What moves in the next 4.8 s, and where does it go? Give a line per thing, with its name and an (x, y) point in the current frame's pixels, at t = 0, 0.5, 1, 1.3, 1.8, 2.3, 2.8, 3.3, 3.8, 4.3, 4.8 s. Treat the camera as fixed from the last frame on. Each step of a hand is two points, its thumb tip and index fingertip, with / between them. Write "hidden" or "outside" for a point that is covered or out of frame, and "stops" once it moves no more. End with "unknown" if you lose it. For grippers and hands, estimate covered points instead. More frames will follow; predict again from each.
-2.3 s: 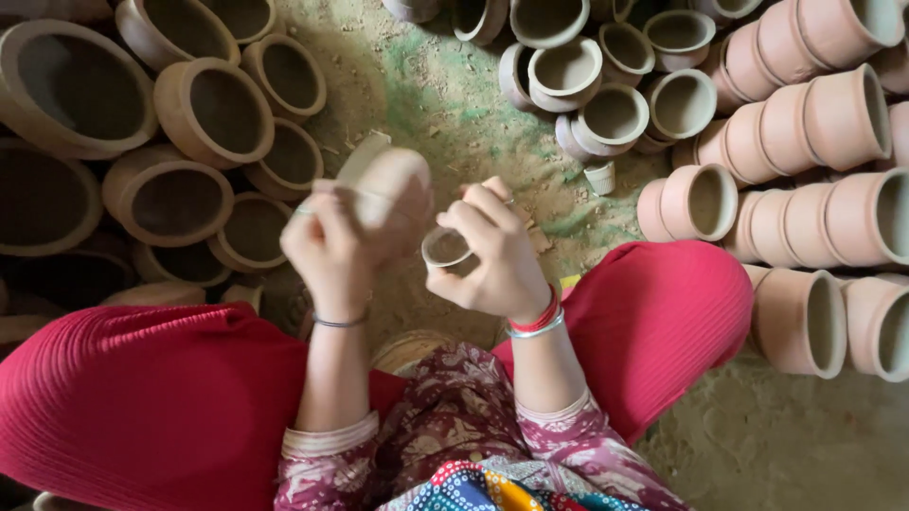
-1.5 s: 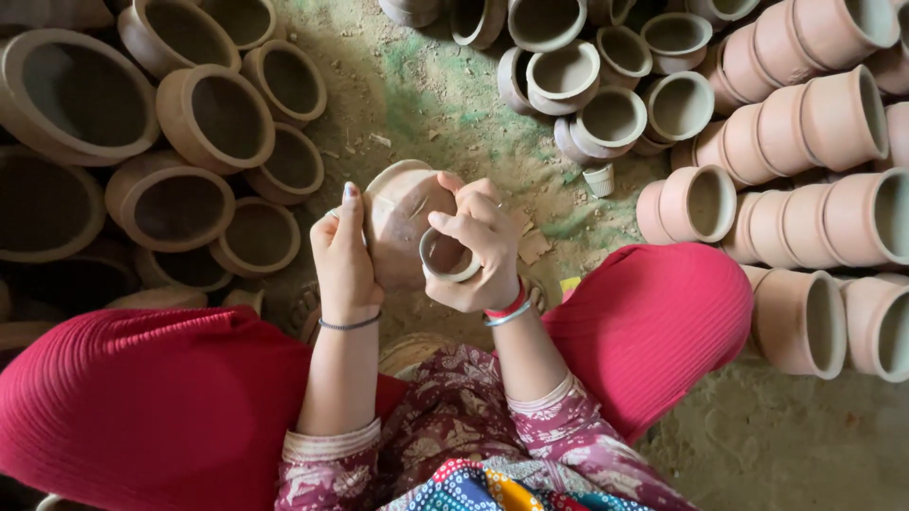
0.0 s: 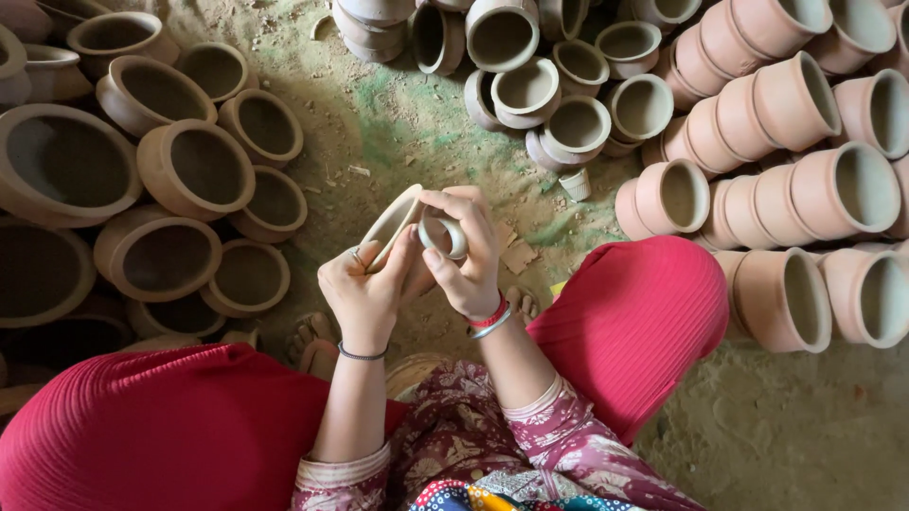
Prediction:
shallow clay pot: (408, 241) (438, 250) (424, 242) (398, 233) (384, 235) (392, 241) (378, 241) (411, 239) (394, 253) (388, 250) (404, 250)
metal ring scraper: (442, 236) (477, 185) (473, 208) (422, 251) (413, 263) (418, 266) (418, 245) (462, 186) (460, 231) (446, 216) (456, 216)
left hand: (407, 231)/(394, 257) (407, 247)/(378, 286) (386, 234)/(395, 275) (369, 231)/(383, 275) (340, 228)/(360, 272) (333, 225)/(352, 269) (301, 220)/(349, 206) (354, 233)/(387, 202) (352, 294)/(380, 211) (441, 289)/(421, 235) (439, 302)/(431, 233)
right hand: (428, 250)/(429, 195) (491, 195)/(468, 171) (460, 207)/(475, 163) (400, 266)/(414, 209) (394, 274)/(405, 231) (388, 271)/(405, 234) (405, 254)/(412, 208) (484, 197)/(454, 151) (460, 255)/(433, 197) (451, 229)/(424, 192) (450, 224)/(427, 190)

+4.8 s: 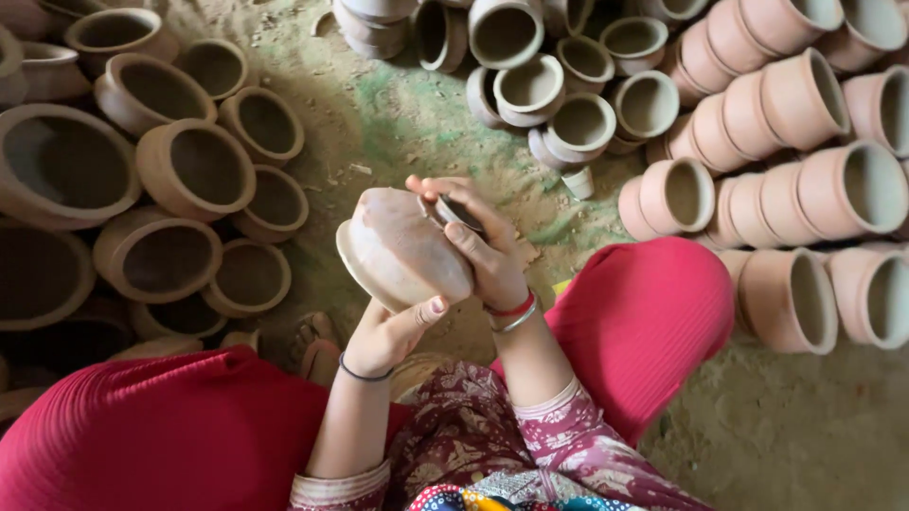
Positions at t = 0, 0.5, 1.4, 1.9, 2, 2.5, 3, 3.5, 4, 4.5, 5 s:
shallow clay pot: (405, 250) (423, 258) (408, 273) (402, 253) (401, 254) (421, 277) (420, 276) (411, 274) (435, 259) (397, 267) (397, 275)
metal ring scraper: (457, 217) (469, 191) (461, 235) (506, 211) (511, 216) (493, 232) (483, 246) (470, 238) (470, 236) (469, 234) (476, 277)
left hand: (440, 304)/(432, 232) (464, 325)/(447, 235) (472, 318)/(459, 266) (397, 308)/(394, 219) (389, 310)/(391, 225) (373, 323)/(394, 232) (430, 326)/(416, 244) (469, 328)/(470, 293) (464, 336)/(480, 278) (348, 329)/(376, 250) (387, 332)/(394, 239)
right hand: (451, 225)/(428, 190) (476, 195)/(456, 166) (460, 241)/(436, 220) (537, 229)/(492, 168) (521, 256)/(506, 181) (502, 252)/(479, 208) (477, 262)/(451, 235) (464, 237)/(447, 228) (491, 211)/(455, 202) (469, 279)/(451, 204) (458, 293)/(437, 251)

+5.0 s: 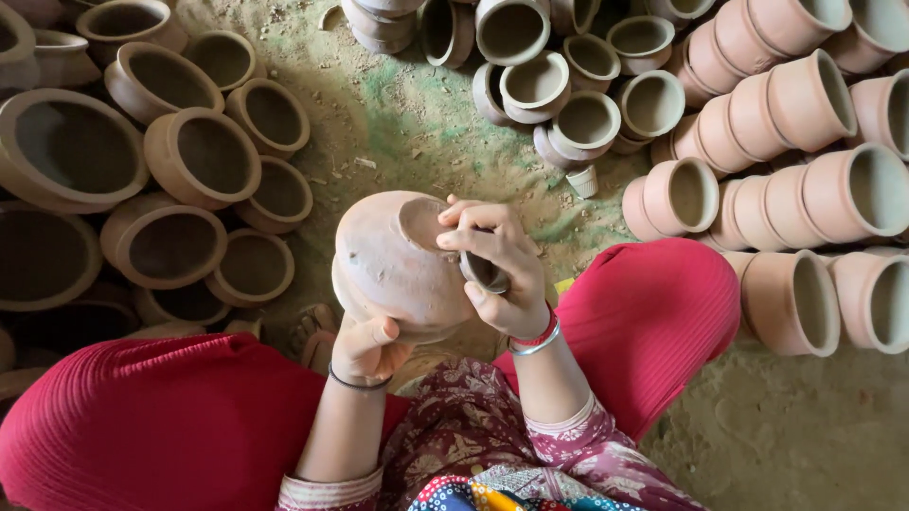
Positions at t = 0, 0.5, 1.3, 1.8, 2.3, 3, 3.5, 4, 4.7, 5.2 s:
shallow clay pot: (403, 265) (408, 269) (417, 277) (400, 265) (400, 258) (376, 221) (397, 239) (389, 237) (374, 233) (360, 223)
metal ring scraper: (483, 268) (462, 252) (488, 214) (461, 239) (439, 221) (438, 248) (433, 237) (462, 204) (394, 291) (421, 269)
left hand: (392, 323)/(400, 229) (464, 327)/(468, 296) (349, 301)/(394, 246) (394, 321)/(402, 257) (447, 300)/(439, 257) (304, 235)/(337, 201) (341, 238)/(378, 217) (316, 242)/(343, 211) (318, 250)/(352, 216) (304, 245)/(331, 210)
right hand: (464, 285)/(444, 241) (457, 263)/(433, 224) (507, 235)/(472, 185) (470, 259)/(434, 217) (446, 232)/(422, 181) (424, 248)/(439, 208) (420, 240)/(434, 199) (455, 211)/(468, 163) (371, 300)/(396, 250) (393, 274)/(425, 239)

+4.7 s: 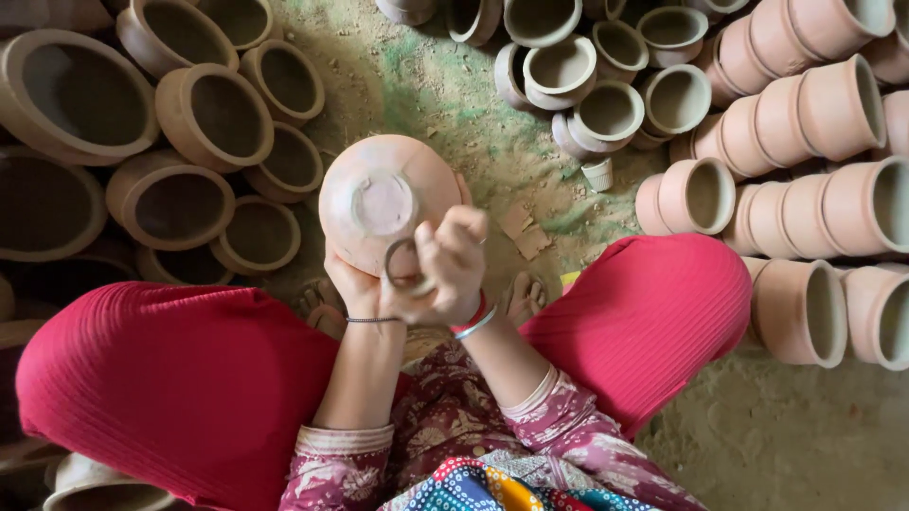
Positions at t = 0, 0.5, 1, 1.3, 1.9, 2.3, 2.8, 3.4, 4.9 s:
shallow clay pot: (389, 207) (376, 195) (371, 195) (363, 192) (403, 219) (360, 196) (369, 193) (386, 200) (408, 210)
metal ring scraper: (411, 265) (439, 246) (405, 280) (428, 257) (477, 202) (414, 263) (405, 276) (414, 279) (430, 240)
left hand: (331, 220)/(367, 188) (317, 213)/(347, 180) (328, 223)/(372, 192) (316, 219)/(353, 183) (340, 216)/(376, 185) (309, 219)/(348, 186) (294, 221)/(335, 181) (306, 206)/(366, 197) (378, 225)/(415, 219)
right hand: (385, 274)/(417, 224) (410, 249)/(445, 215) (383, 294)/(403, 247) (404, 262)/(438, 219) (460, 207)/(476, 175) (391, 269)/(418, 230) (385, 292)/(393, 240) (380, 286)/(383, 259) (418, 255)/(406, 216)

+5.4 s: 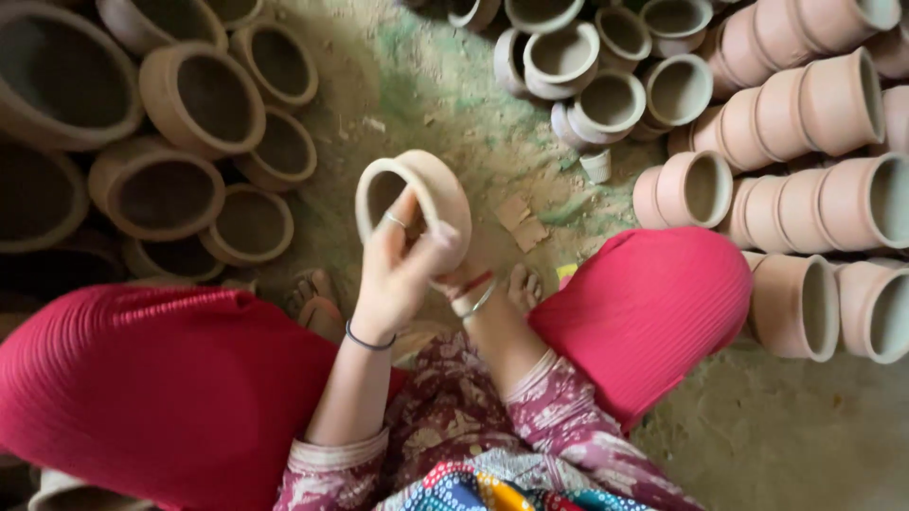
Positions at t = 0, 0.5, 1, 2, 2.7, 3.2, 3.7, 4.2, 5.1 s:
shallow clay pot: (413, 212) (422, 219) (414, 222) (440, 213) (442, 216) (431, 220) (427, 222) (414, 221) (418, 210)
metal ring scraper: (456, 214) (488, 202) (449, 219) hidden (500, 175) (504, 208) (484, 209) (456, 220) (483, 191)
left hand: (452, 223)/(432, 180) (365, 204)/(375, 259) (387, 208)/(396, 241) (392, 194)/(412, 197) (388, 210)/(390, 253) (382, 218)/(374, 256) (385, 216)/(395, 250) (384, 203)/(382, 251) (433, 206)/(415, 209)
right hand: (439, 203)/(418, 198) (491, 225)/(461, 179) (440, 242)/(421, 201) (493, 166)/(473, 133) (512, 196)/(484, 147) (488, 230)/(475, 187) (473, 239)/(457, 195) (441, 247)/(424, 214) (445, 189)/(424, 169)

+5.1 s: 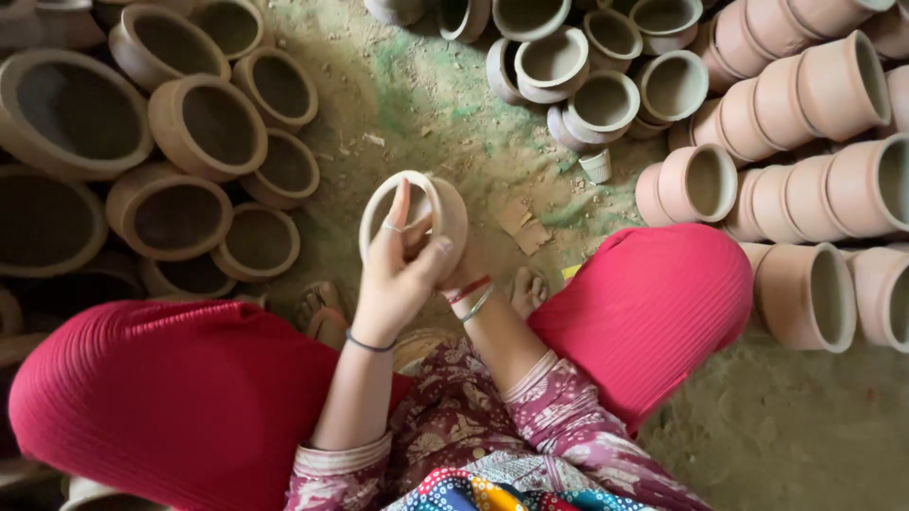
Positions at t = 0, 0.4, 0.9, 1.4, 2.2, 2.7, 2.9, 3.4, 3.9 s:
metal ring scraper: (470, 207) (481, 194) (470, 231) (449, 226) (462, 218) (452, 223) (434, 229) (438, 223) (419, 234)
left hand: (426, 224)/(410, 227) (356, 231)/(367, 276) (368, 234)/(374, 276) (377, 231)/(382, 269) (340, 232)/(378, 226) (351, 236)/(384, 226) (362, 225)/(388, 231) (344, 224)/(377, 227) (356, 211)/(383, 236)
right hand: (442, 204)/(421, 186) (489, 213)/(463, 161) (463, 259)/(439, 219) (438, 251)/(417, 215) (459, 248)/(437, 228) (446, 252)/(422, 230) (421, 253)/(398, 227) (433, 247)/(409, 224) (408, 241)/(391, 222)

